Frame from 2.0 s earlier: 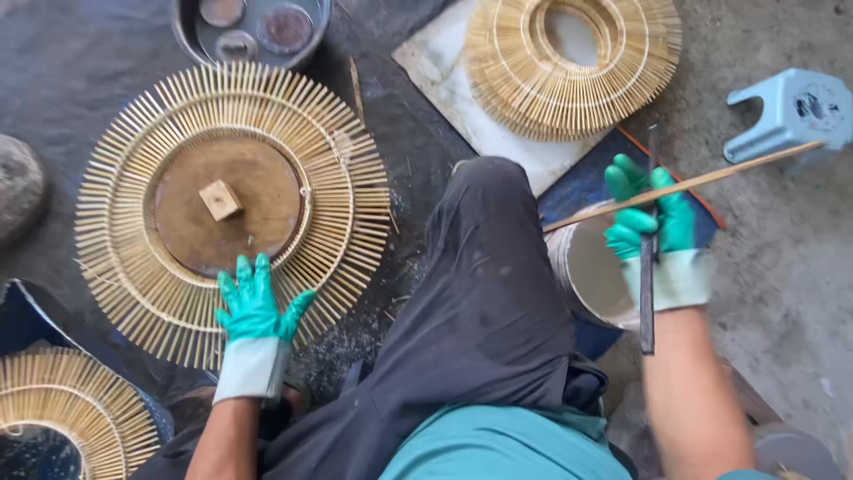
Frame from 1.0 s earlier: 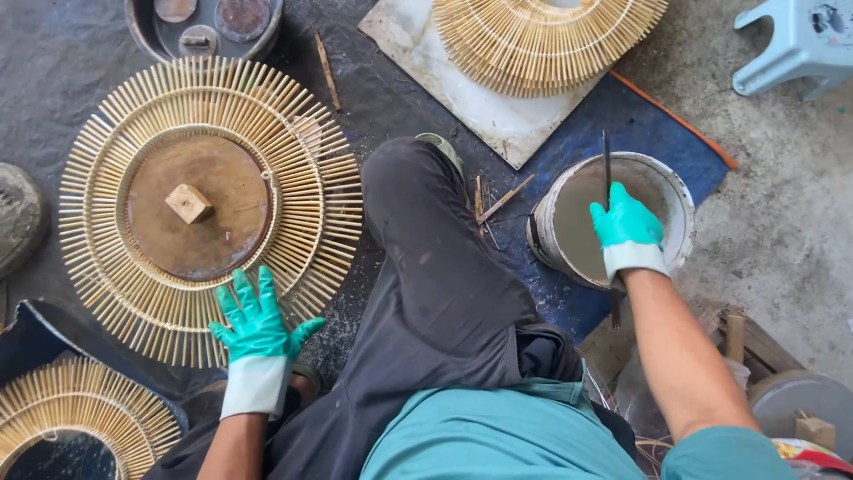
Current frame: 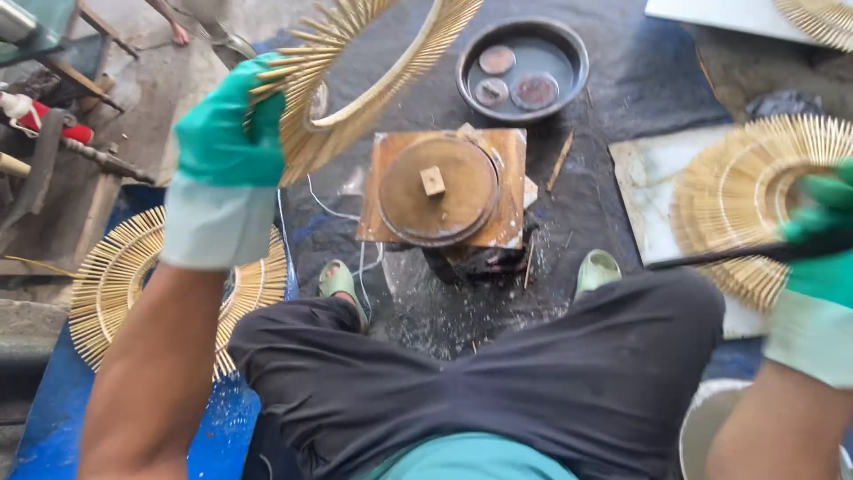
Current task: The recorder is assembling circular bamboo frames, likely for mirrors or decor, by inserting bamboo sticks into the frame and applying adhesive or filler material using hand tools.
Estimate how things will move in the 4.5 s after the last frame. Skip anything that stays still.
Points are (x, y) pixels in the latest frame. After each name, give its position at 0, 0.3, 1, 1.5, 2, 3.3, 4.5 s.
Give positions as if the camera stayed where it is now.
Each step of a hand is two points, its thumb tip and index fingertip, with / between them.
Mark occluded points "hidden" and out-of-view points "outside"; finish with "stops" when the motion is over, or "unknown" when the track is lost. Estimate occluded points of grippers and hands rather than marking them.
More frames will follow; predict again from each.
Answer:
round bamboo spoke frame: (367, 60) (306, 49) (433, 172) (469, 197) (456, 206) (453, 208) (446, 208)
long dark metal blade: (760, 252) (625, 211) (630, 208) (603, 228) (590, 217) (582, 215) (574, 228)
left hand: (271, 100)/(276, 70) (129, 165)/(87, 134) (360, 260)/(382, 233) (458, 294)/(443, 247) (480, 221)/(483, 217) (466, 232)/(464, 222) (457, 285)/(460, 246)
right hand: (820, 171)/(807, 158) (626, 170)/(596, 164) (676, 170)/(614, 192) (573, 214)/(571, 218) (555, 217)/(557, 212) (540, 220)/(542, 217) (549, 200)/(537, 206)

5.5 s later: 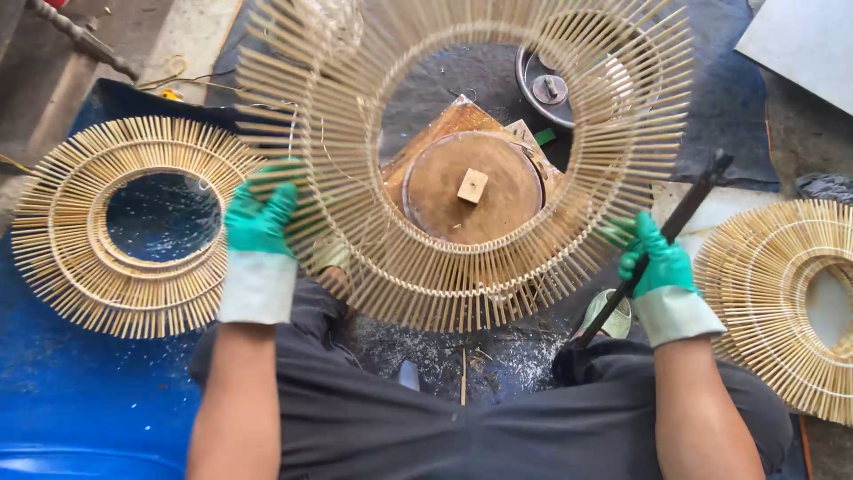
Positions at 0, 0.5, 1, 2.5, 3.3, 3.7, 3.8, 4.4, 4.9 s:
round bamboo spoke frame: (464, 147) (467, 199) (460, 195) (470, 203) (462, 179) (462, 185) (463, 182) (472, 177) (483, 174)
long dark metal blade: (656, 247) (634, 238) (625, 247) (668, 237) (559, 228) (559, 260) (571, 278) (563, 252) (583, 300)
round wooden turntable with center block: (472, 189) (472, 189) (472, 189) (463, 202) (458, 179) (458, 187) (460, 182) (467, 175) (479, 174)
left hand: (293, 190)/(285, 172) (342, 226)/(339, 218) (416, 241)/(376, 184) (502, 268)/(484, 197) (427, 245)/(402, 167) (401, 223)/(410, 159) (406, 214)/(408, 166) (471, 248)/(425, 182) (449, 233)/(428, 180)
right hand: (646, 219)/(632, 230) (608, 222)/(611, 227) (602, 224)/(603, 231) (645, 237)/(646, 239) (553, 226)/(559, 200) (552, 257)/(557, 238) (550, 250)/(562, 222) (562, 239)/(562, 217) (568, 266)/(577, 245)

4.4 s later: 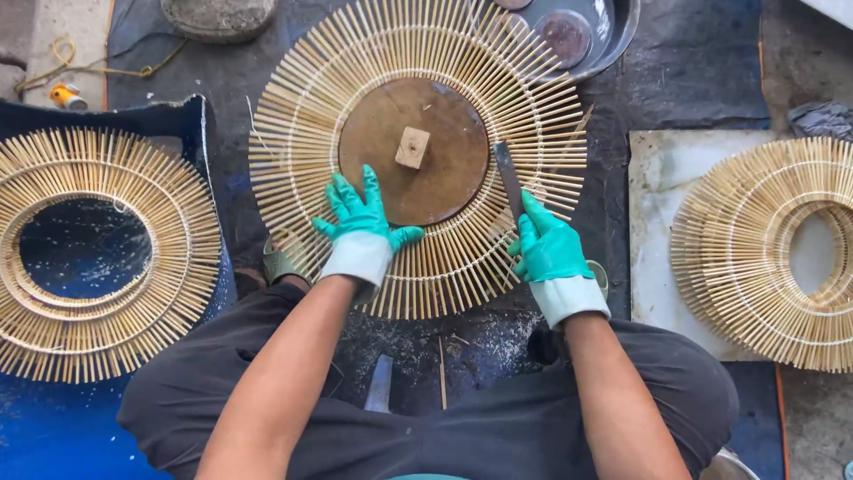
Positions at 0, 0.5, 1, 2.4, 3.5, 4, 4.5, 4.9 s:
round bamboo spoke frame: (417, 153) (431, 146) (437, 162) (436, 180) (427, 181) stops
long dark metal blade: (524, 233) (546, 287) (534, 260) (600, 341) (582, 328) (585, 323) (593, 315) (599, 307)
round wooden turntable with center block: (413, 151) (429, 145) (433, 160) (436, 174) (427, 174) stops
left hand: (425, 235)/(364, 165) (401, 218)/(371, 159) (438, 239)/(383, 172) (461, 233)/(405, 174) (447, 233)/(399, 172) (447, 223)/(404, 182) (453, 236)/(411, 180) (447, 240)/(413, 179)
right hand: (521, 220)/(522, 193) (527, 254)/(537, 225) (522, 240)/(536, 207) (621, 300)/(594, 293) (594, 287)/(579, 282) (592, 280)/(579, 273) (601, 277)/(581, 280) (608, 273)/(591, 274)

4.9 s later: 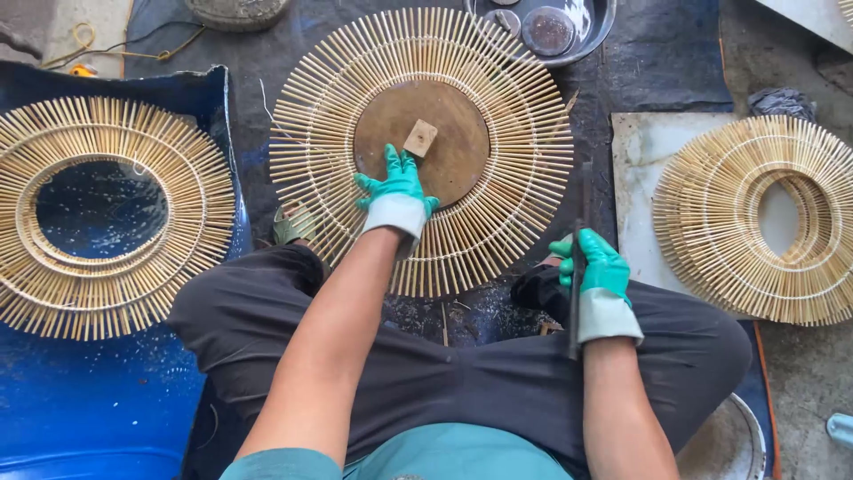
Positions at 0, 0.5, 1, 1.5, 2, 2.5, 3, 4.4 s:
round bamboo spoke frame: (421, 149) (417, 150) (419, 145) (416, 147) (405, 145) (411, 147) (413, 149) (404, 143)
long dark metal blade: (580, 263) (573, 265) (580, 266) (577, 259) (562, 257) (571, 258) (567, 258) (562, 257)
left hand: (438, 202)/(407, 146) (444, 201)/(403, 147) (433, 205)/(402, 145) (412, 197)/(397, 146) (425, 196)/(386, 144) (417, 201)/(390, 141) (405, 202)/(392, 138) (426, 186)/(381, 140)
right hand: (587, 230)/(572, 233) (575, 229)/(563, 237) (581, 227)/(568, 228) (582, 230)/(567, 236) (568, 230)/(557, 228) (573, 228)/(561, 227) (568, 229)/(560, 225) (561, 233)/(552, 234)

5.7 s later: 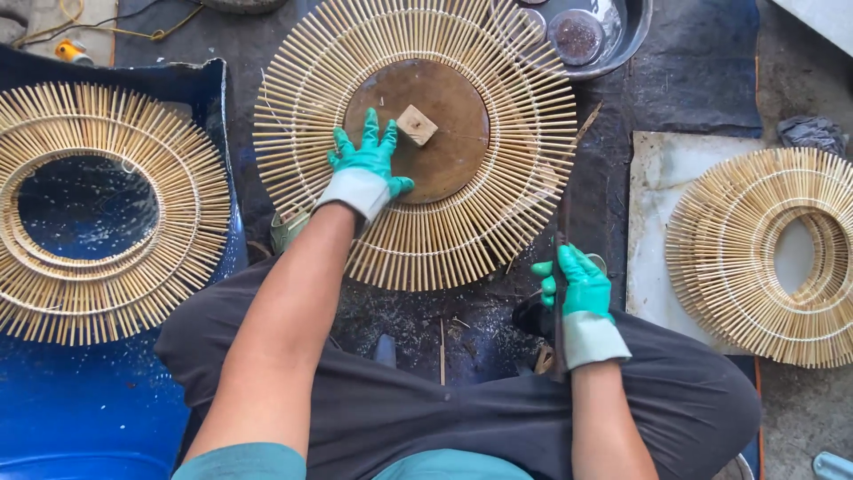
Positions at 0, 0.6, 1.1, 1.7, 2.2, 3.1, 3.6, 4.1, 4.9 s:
round bamboo spoke frame: (414, 133) (414, 133) (416, 129) (422, 130) (430, 130) (432, 128) (438, 135) (438, 138) (446, 138)
long dark metal blade: (561, 280) (562, 274) (562, 274) (567, 276) (560, 282) (572, 284) (579, 278) stops
round wooden turntable with center block: (416, 131) (415, 129) (418, 125) (422, 127) (430, 126) (431, 122) (438, 129) (438, 132) (447, 130)
left hand: (409, 190)/(393, 123) (424, 184)/(391, 114) (413, 182)/(398, 107) (439, 183)/(405, 115) (438, 180)/(409, 121) (447, 183)/(413, 128) (440, 188)/(417, 129) (443, 193)/(421, 135) (472, 201)/(429, 146)
right hand: (570, 250)/(561, 245) (569, 248)/(562, 240) (572, 250)/(565, 244) (577, 251)/(571, 244) (571, 249)/(569, 240) (578, 249)/(578, 238) (583, 250)/(585, 239) (583, 251)/(582, 241) (590, 247)/(588, 236)

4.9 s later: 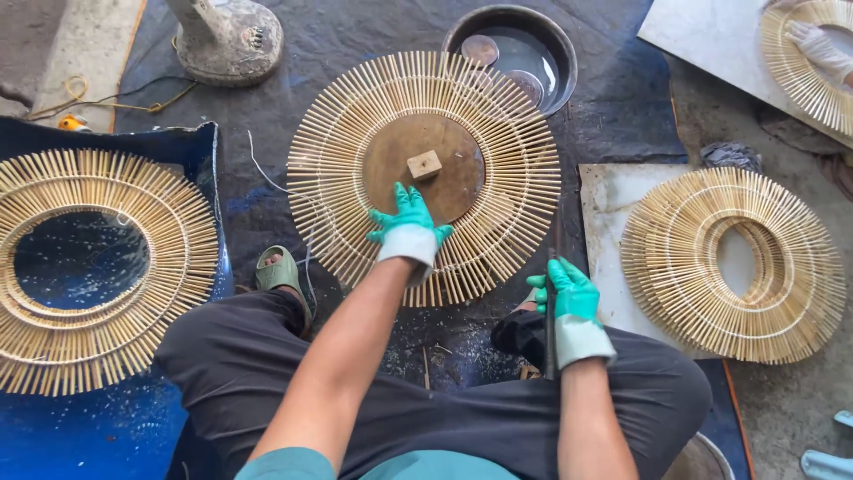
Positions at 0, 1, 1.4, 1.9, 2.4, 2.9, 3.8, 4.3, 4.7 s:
round bamboo spoke frame: (424, 176) (427, 185) (425, 188) (426, 186) (431, 177) (414, 173) (405, 170) (416, 172) (421, 172)
left hand: (450, 229)/(409, 184) (442, 241)/(408, 200) (441, 241)/(404, 204) (440, 244)/(397, 204) (440, 247)/(396, 199) (441, 240)/(393, 202) (437, 237)/(391, 200) (436, 240)/(385, 201) (437, 245)/(384, 200)
right hand: (557, 263)/(555, 256) (559, 259)/(558, 251) (559, 259)/(555, 254) (557, 260)/(553, 253) (560, 257)/(557, 250) (551, 271)/(548, 262) (544, 274)/(535, 270) (550, 260)/(539, 264) (557, 258)/(552, 254)

